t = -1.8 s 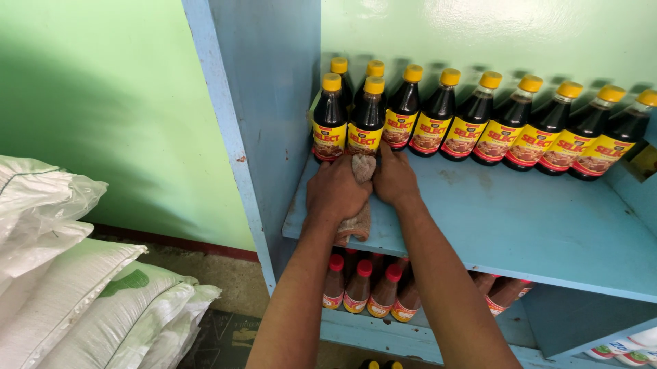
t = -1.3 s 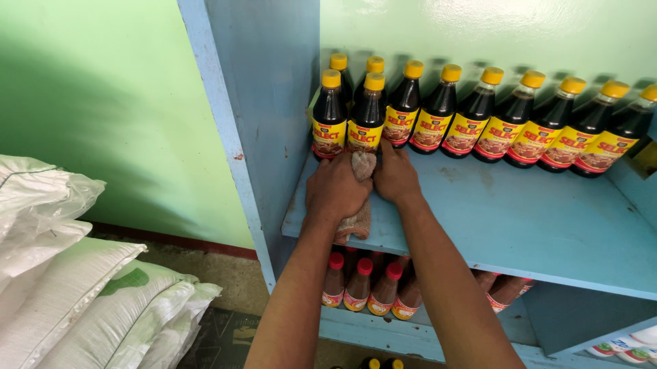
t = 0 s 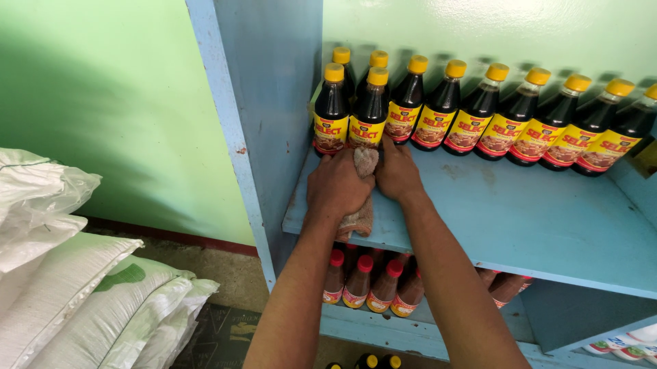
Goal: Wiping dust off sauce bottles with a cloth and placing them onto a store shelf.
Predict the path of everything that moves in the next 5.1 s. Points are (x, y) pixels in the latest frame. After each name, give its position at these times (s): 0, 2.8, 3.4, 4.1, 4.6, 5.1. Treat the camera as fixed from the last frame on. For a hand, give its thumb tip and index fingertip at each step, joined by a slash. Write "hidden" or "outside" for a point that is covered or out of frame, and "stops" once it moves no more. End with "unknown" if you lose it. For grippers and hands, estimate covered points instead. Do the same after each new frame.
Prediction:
grey-brown wiping cloth: (361, 193) hidden (343, 204) outside outside outside
dark sauce bottle with yellow cap: (369, 116) hidden (354, 113) stops
right hand: (377, 163)/(378, 136) outside outside outside outside outside

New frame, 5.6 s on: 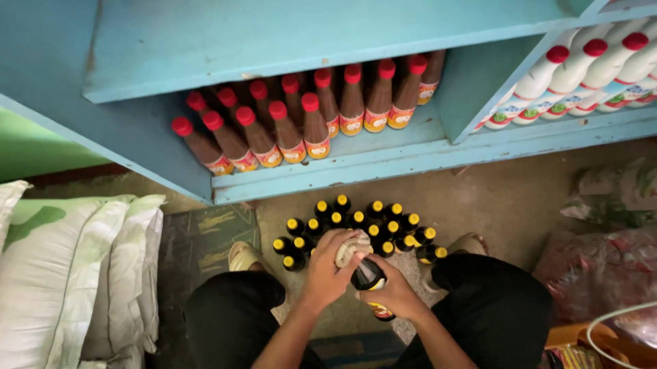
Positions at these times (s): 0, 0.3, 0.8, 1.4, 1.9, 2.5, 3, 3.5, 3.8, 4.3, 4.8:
grey-brown wiping cloth: (352, 249) (341, 268) (323, 286) (357, 274) (323, 271) (324, 277) (337, 273) (348, 287) (344, 293) (339, 291) (351, 270)
dark sauce bottle with yellow cap: (372, 284) (366, 275) (359, 279) (364, 285) (353, 281) (349, 284) (356, 292) (367, 283) (362, 286) (364, 276) (361, 288)
left hand: (358, 255)/(357, 236) (356, 259)/(352, 249) (316, 250)/(328, 249) (353, 275)/(354, 253) (324, 259)/(324, 248) (327, 249)/(332, 249) (324, 251)/(330, 243) (349, 266)/(345, 260) (338, 265)/(340, 256) (332, 265)/(332, 257) (351, 277)/(350, 254)
right hand: (362, 297)/(362, 259) (370, 295)/(364, 259) (362, 304)/(355, 263) (354, 308)/(356, 254) (362, 304)/(356, 262) (358, 309)/(344, 268) (358, 288)/(349, 249) (377, 261)/(364, 259) (371, 264)/(359, 259) (376, 259)/(366, 256) (365, 265)/(353, 255)

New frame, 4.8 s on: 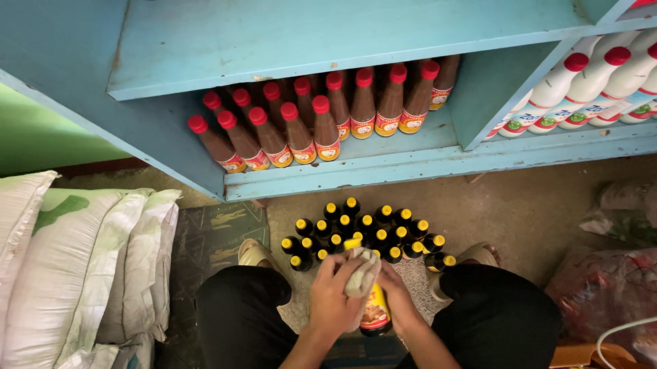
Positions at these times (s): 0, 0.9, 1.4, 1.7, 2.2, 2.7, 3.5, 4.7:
grey-brown wiping cloth: (361, 274) (355, 276) (343, 271) (369, 277) (378, 297) (383, 304) (374, 274) (375, 287)
dark sauce bottle with yellow cap: (370, 293) (383, 280) (391, 287) (392, 291) (395, 283) (390, 274) (375, 296) (384, 281)
left hand: (360, 281)/(361, 258) (359, 281)/(358, 264) (345, 271)/(344, 252) (377, 286)/(368, 264) (390, 310)/(380, 284) (390, 316)/(384, 293) (376, 281)/(374, 261) (390, 290)/(380, 273)
right hand: (375, 270)/(363, 260) (403, 258)/(378, 266) (409, 263)/(380, 263) (408, 265)/(387, 268) (413, 260)/(385, 257) (409, 255)/(386, 259) (385, 275)/(369, 277) (397, 256)/(376, 259)

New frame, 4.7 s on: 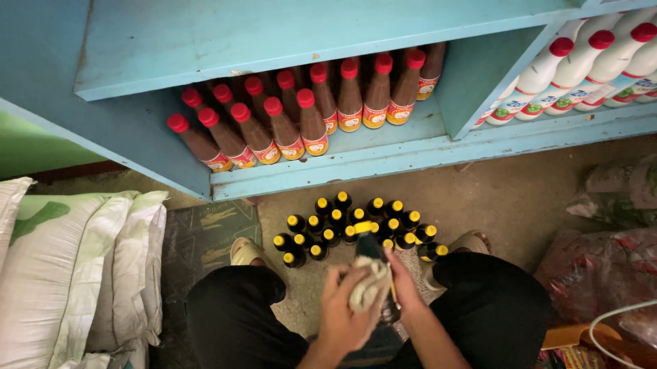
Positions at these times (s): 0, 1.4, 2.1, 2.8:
grey-brown wiping cloth: (369, 285) (356, 265) (354, 257) (331, 272)
dark sauce bottle with yellow cap: (378, 276) (370, 287) (363, 292) (370, 279)
left hand: (384, 288)/(372, 270) (361, 268)/(355, 248) (360, 263)/(355, 242) (323, 250)/(330, 249)
right hand: (390, 250)/(369, 254) (374, 257)/(355, 262) (381, 255)/(352, 253) (369, 273)/(369, 244)

